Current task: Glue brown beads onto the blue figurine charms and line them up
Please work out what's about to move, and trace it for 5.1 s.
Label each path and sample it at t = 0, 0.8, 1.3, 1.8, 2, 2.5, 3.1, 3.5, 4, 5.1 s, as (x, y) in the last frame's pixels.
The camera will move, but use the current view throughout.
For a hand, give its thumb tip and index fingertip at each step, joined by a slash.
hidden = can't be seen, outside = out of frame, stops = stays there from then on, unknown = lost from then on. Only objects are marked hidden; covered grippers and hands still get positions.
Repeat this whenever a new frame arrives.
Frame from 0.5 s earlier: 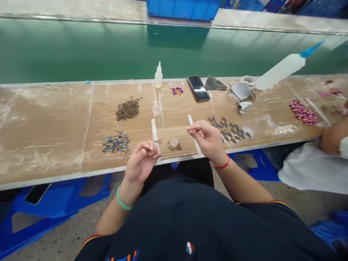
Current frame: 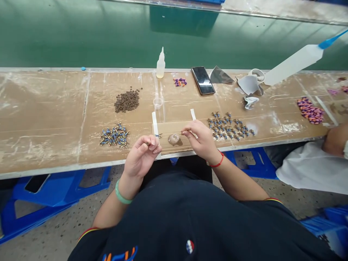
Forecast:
wooden toothpick: hidden hidden (180, 142) (178, 143) (177, 144) (178, 145) (178, 146) (189, 146) (183, 147) (176, 134)
left hand: (150, 144)/(149, 144) (151, 143)/(150, 144) (159, 151)/(157, 151) (160, 153)/(159, 150) (162, 152)/(160, 150) (162, 153)/(160, 148) (164, 150)/(161, 149) (162, 150)/(160, 150) (157, 147)/(156, 151) (157, 143)/(156, 144)
right hand: (184, 131)/(182, 136) (184, 130)/(183, 136) (188, 142)/(180, 142) (179, 143)/(173, 144) (179, 143)/(173, 145) (179, 143)/(172, 144) (177, 146)/(171, 149) (188, 151)/(180, 148) (194, 153)/(183, 146) (182, 131)/(181, 136)

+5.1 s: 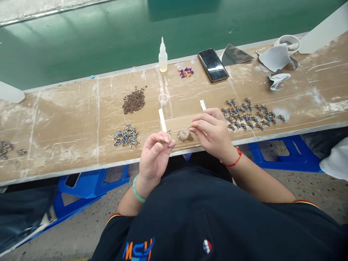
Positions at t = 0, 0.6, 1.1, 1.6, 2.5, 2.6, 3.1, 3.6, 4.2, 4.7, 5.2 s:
blue and gold figurine charm: (169, 132) (169, 132) (169, 132) (169, 132) (169, 132) (169, 132) (165, 131) (159, 129) (166, 147) (168, 152) (167, 153)
wooden toothpick: (185, 130) (182, 143) (181, 143) (191, 143) (165, 96) hidden hidden hidden hidden hidden hidden
small brown bead: hidden hidden hidden hidden (141, 135) (140, 135) (134, 138) (134, 142) (159, 146) (163, 150) (162, 152)
left hand: (163, 144)/(162, 143) (167, 148)/(165, 146) (168, 148)/(166, 147) (166, 147)/(165, 147) (140, 136)/(141, 136) (137, 135)/(139, 135) (131, 139)/(135, 138) (132, 142)/(138, 143) (156, 151)/(156, 150) (165, 154)/(163, 152) (165, 157)/(162, 152)
right hand: (191, 127)/(191, 131) (182, 142)/(178, 144) (184, 141)/(178, 144) (193, 141)/(188, 142) (167, 94)/(167, 94) (169, 94)/(168, 90) (167, 133)/(167, 133) (155, 128)/(159, 129) (173, 149)/(171, 149) (174, 151)/(168, 154) (175, 154)/(168, 155)

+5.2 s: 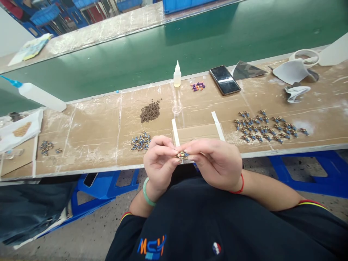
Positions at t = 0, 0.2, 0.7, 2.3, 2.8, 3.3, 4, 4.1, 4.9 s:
blue and gold figurine charm: (183, 155) (182, 155) (182, 154) hidden (193, 181) (194, 175) (200, 156) (203, 157) (204, 156)
small brown bead: (178, 155) (177, 155) (177, 154) hidden hidden (188, 171) (192, 154) (194, 154) (196, 154)

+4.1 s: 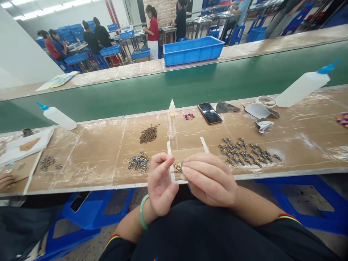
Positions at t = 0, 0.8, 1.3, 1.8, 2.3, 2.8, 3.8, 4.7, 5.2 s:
blue and gold figurine charm: (178, 167) (179, 167) (181, 169) (245, 156) (275, 149) hidden hidden hidden hidden
wooden toothpick: hidden hidden hidden hidden hidden hidden (180, 130) (189, 136) (187, 136)
left hand: (175, 186)/(171, 159) (174, 186)/(172, 158) (184, 189)/(183, 163) (177, 170)/(175, 148) (165, 153)/(163, 156) (173, 139)/(166, 130) (176, 138)/(169, 128) (191, 132)/(182, 135) (189, 132)/(179, 135)
right hand: (188, 175)/(181, 174) (191, 176)/(183, 175) (187, 186)/(179, 173) unknown

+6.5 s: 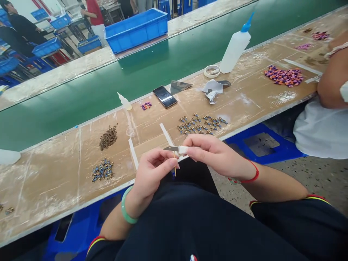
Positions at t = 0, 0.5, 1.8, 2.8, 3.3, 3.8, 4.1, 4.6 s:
wooden toothpick: (175, 166) (189, 169) (224, 183) (223, 176) (223, 178) (224, 181) (228, 184) (231, 188)
small blade with white taped handle: (177, 149) (199, 145) (236, 168) (243, 170) (237, 174) (238, 176) (247, 162) (240, 179)
left hand: (181, 160)/(176, 160) (198, 165)/(192, 166) (232, 180)/(230, 182) (229, 182)/(225, 184) (231, 184)/(222, 184) (230, 186)/(220, 186) (235, 190)/(225, 190) (242, 190)/(233, 194)
right hand: (182, 150)/(188, 159) (204, 138)/(210, 152) (245, 168)/(246, 181) (254, 170)/(253, 184) (249, 174)/(251, 188) (252, 179)/(255, 193) (258, 168)/(260, 184) (252, 180)/(256, 194)

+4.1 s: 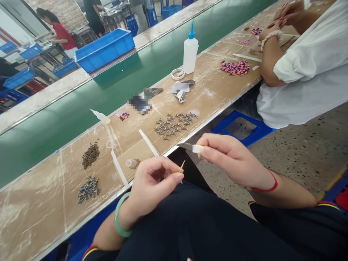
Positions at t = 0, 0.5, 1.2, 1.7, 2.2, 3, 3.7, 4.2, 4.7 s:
wooden toothpick: (181, 170) (180, 174) (181, 172) (170, 164) (172, 152) (170, 154) (173, 156) (169, 159) (168, 157)
small blade with white taped handle: (191, 148) (188, 164) (192, 155) (215, 122) (209, 140) (208, 124) (218, 117) (222, 118) (214, 122)
left hand: (186, 174)/(180, 177) (186, 172)/(184, 178) (184, 168)/(187, 172) (173, 158)/(170, 162) (176, 150)/(171, 155) (173, 150)/(169, 155) (175, 151)/(171, 156) (172, 153)/(170, 156) (170, 151)/(169, 155)
right hand: (197, 151)/(204, 164) (193, 162)/(203, 173) (197, 155)/(205, 167) (214, 120)/(209, 126) (208, 136)/(205, 136) (213, 124)/(211, 124) (218, 118)/(215, 121) (224, 118)/(219, 125) (217, 122)/(214, 129)

